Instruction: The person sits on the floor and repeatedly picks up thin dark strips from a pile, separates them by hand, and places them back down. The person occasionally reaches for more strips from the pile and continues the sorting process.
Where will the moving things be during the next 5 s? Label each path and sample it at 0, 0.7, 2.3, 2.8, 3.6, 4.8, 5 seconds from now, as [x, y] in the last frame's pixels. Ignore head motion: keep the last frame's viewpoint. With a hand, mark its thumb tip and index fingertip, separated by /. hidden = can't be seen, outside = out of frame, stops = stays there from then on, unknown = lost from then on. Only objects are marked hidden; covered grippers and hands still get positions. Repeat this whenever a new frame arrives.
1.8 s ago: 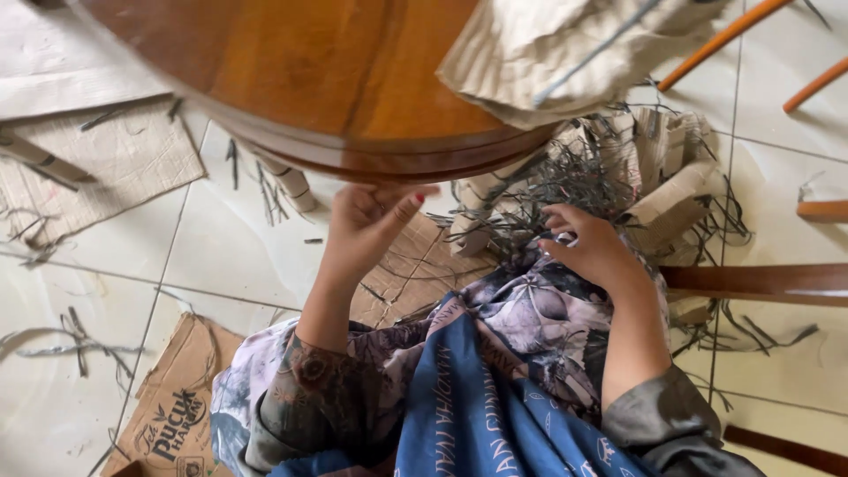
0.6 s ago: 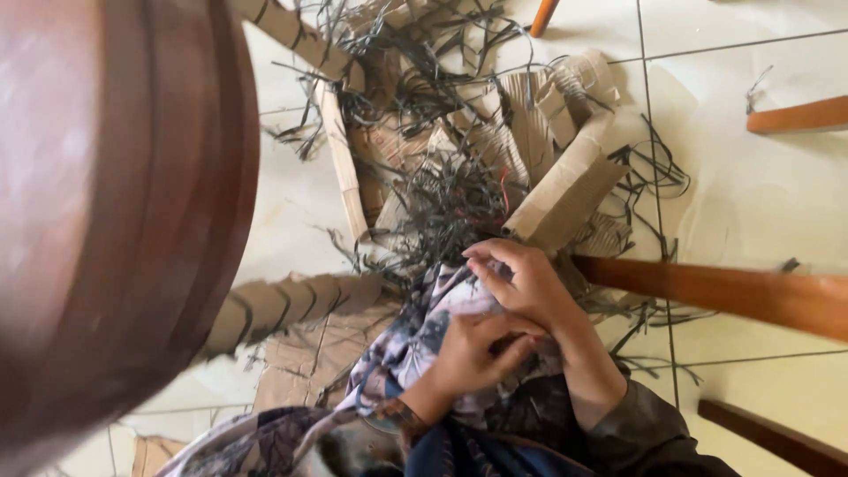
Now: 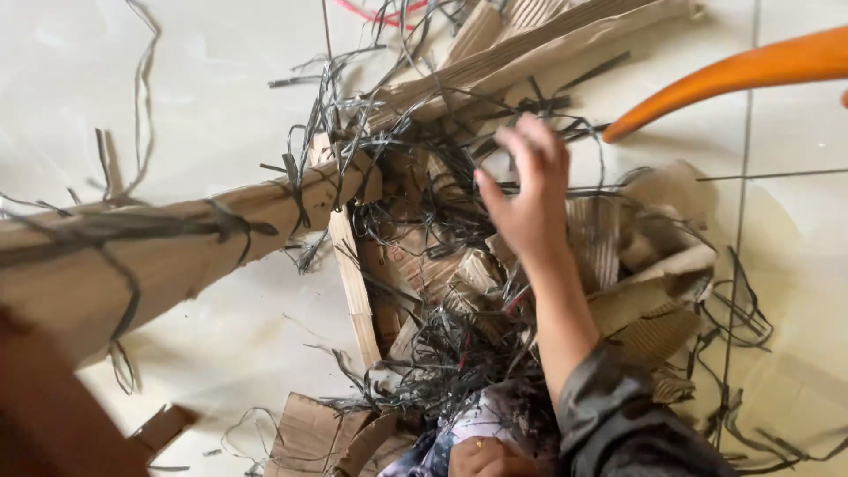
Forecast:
bunch of thin dark strips: [510, 148] [473, 269] hidden hidden hidden hidden hidden
small bunch of thin dark strips: hidden hidden [393, 168] [399, 185] [389, 200] [515, 358] [573, 429]
left hand: [526, 447]/[531, 441] outside/[547, 476] unknown
right hand: [478, 160]/[499, 131] [493, 307]/[492, 286] [413, 205]/[417, 176] [406, 197]/[425, 206] [390, 186]/[417, 142] [505, 408]/[542, 421] [579, 463]/[595, 457]

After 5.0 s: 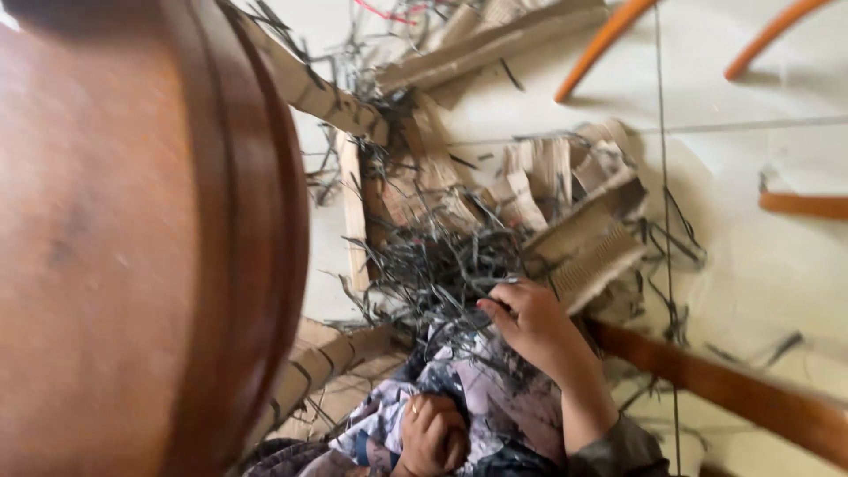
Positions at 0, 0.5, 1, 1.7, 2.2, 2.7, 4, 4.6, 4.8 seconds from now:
corrugated cardboard piece: [594, 266] [594, 266] [594, 266] [547, 298] [477, 363] [483, 363] [298, 385] stops
thin dark tying strip: hidden hidden hidden hidden hidden hidden [358, 402] [385, 413] [408, 392]
left hand: [462, 425]/[463, 421] [485, 425]/[492, 421] [482, 420]/[488, 420] outside/[437, 434] outside/[366, 468] outside [345, 425]/[353, 419] [375, 410]/[381, 398] [396, 400]/[402, 397]
right hand: [480, 307]/[495, 310] [577, 314]/[587, 296] [586, 310]/[588, 314] outside outside outside/[411, 470] [445, 344]/[437, 334] [395, 427]/[392, 414] [420, 398]/[425, 393]

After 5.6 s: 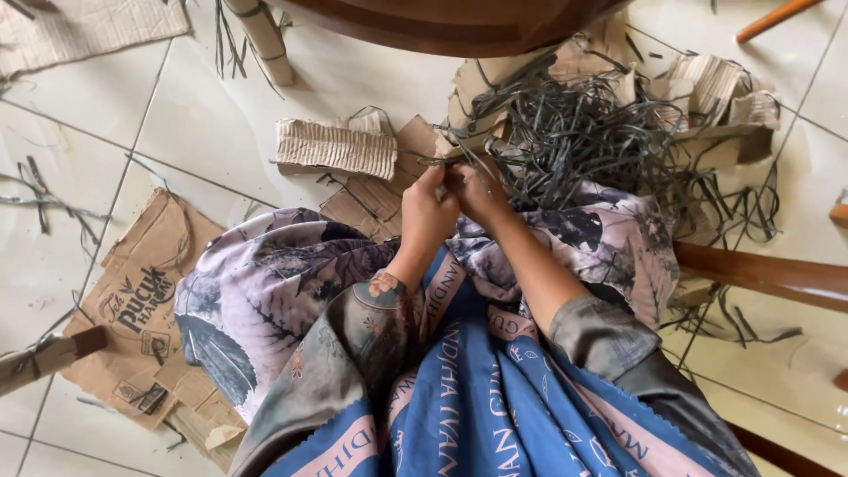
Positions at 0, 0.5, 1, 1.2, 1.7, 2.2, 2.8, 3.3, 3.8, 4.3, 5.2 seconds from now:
thin dark tying strip: [448, 162] [463, 154] [452, 148] [449, 157] [428, 193] [409, 188] [438, 208] [472, 197] [475, 201] [470, 181] [467, 185]
left hand: [449, 196]/[454, 171] [412, 171]/[419, 134] [419, 146]/[426, 110] [420, 167]/[433, 152] [389, 202]/[393, 195] [389, 201]/[393, 198] [425, 224]/[435, 229] [472, 218]/[470, 214] [470, 212]/[471, 210] [464, 201]/[467, 169] [454, 193]/[462, 199]
right hand: [439, 176]/[442, 170] [544, 134]/[537, 136] [481, 143]/[499, 157] [482, 151]/[502, 160] [475, 156]/[474, 166] [410, 174]/[449, 180] [420, 176]/[445, 176] [474, 170]/[471, 162] [481, 173]/[474, 171] [479, 189]/[477, 187] [488, 174]/[488, 153]

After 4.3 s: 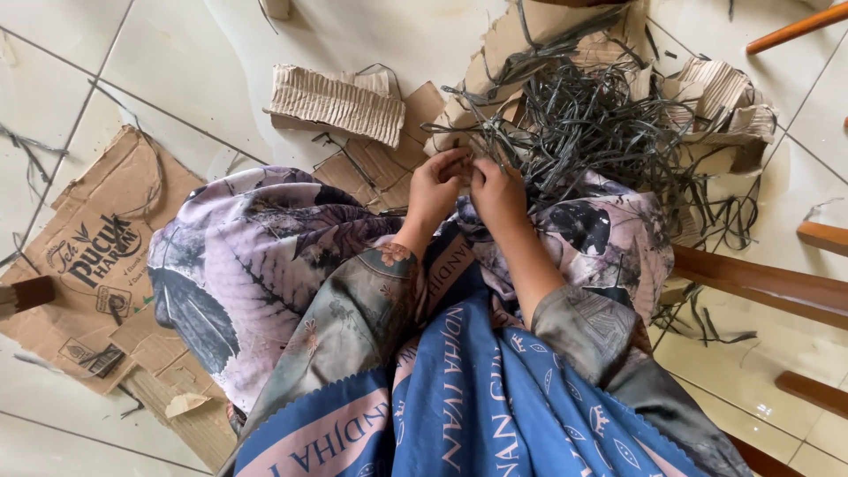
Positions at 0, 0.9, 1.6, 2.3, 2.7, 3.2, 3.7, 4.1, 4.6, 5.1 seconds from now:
thin dark tying strip: [469, 159] [468, 163] [471, 153] [472, 175] [478, 174] [462, 175] [452, 161] [443, 160] stops
left hand: [461, 179]/[469, 146] [455, 169]/[462, 176] [456, 169]/[465, 171] [458, 173]/[475, 165] [460, 172]/[475, 160] [453, 174]/[470, 168] [445, 165]/[442, 158] [434, 157]/[432, 149] [444, 165]/[450, 168] [411, 153]/[420, 151]
right hand: [477, 169]/[474, 167] [488, 154]/[492, 133] [489, 118]/[490, 121] [483, 200]/[478, 203] [496, 190]/[486, 190] [470, 187]/[456, 186] [461, 171]/[454, 164] [455, 170]/[446, 170] [453, 167]/[447, 163] [450, 173]/[453, 170]

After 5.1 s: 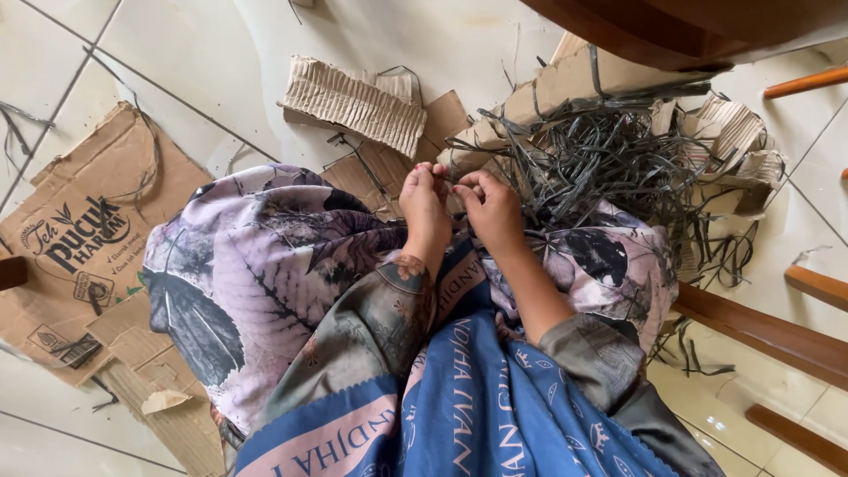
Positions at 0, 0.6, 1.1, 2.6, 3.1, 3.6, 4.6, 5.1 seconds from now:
thin dark tying strip: [449, 180] [471, 171] [460, 167] [466, 168] [458, 164] [461, 163] [464, 165] [456, 159]
left hand: [421, 162]/[430, 162] [461, 169]/[463, 177] [449, 159]/[454, 163] [460, 176]/[459, 165] [455, 174]/[452, 169] [453, 175]/[455, 165] [459, 175]/[459, 170] [447, 164]/[447, 160]
right hand: [459, 189]/[462, 186] [486, 179]/[487, 178] [463, 184]/[457, 185] [465, 173]/[470, 179] [459, 169]/[462, 165] [460, 169]/[462, 164] [468, 171]/[466, 172] [467, 190]/[467, 192]

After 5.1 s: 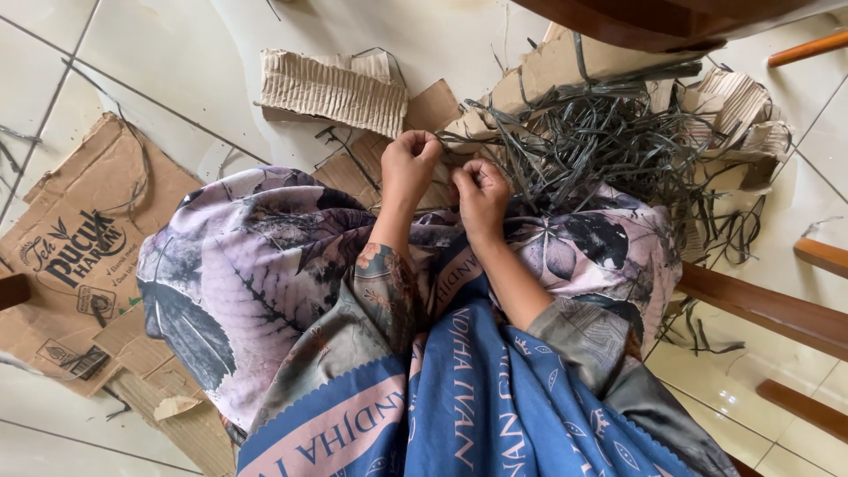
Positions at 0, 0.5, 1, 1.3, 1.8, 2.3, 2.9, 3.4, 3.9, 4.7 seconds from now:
thin dark tying strip: [445, 143] [447, 146] [457, 159] [477, 183] hidden hidden hidden hidden hidden hidden
thin dark strip: hidden hidden hidden hidden hidden [585, 108] [511, 162] [514, 132] [531, 176] [448, 135]
left hand: [436, 149]/[436, 145] [439, 143]/[439, 138] [443, 158]/[432, 151] [457, 195]/[449, 183] [442, 183]/[440, 169] [463, 179]/[465, 169] [515, 162]/[509, 173] [452, 93]/[472, 114] [543, 180]/[545, 181] [424, 145]/[419, 116]
right hand: [458, 174]/[459, 176] [458, 186]/[461, 188] [473, 199]/[478, 197] [540, 196]/[537, 191] [529, 126]/[517, 113] [604, 101]/[605, 82] [507, 180]/[507, 169] [553, 160]/[557, 155] [501, 201]/[499, 174] [475, 120]/[457, 118]

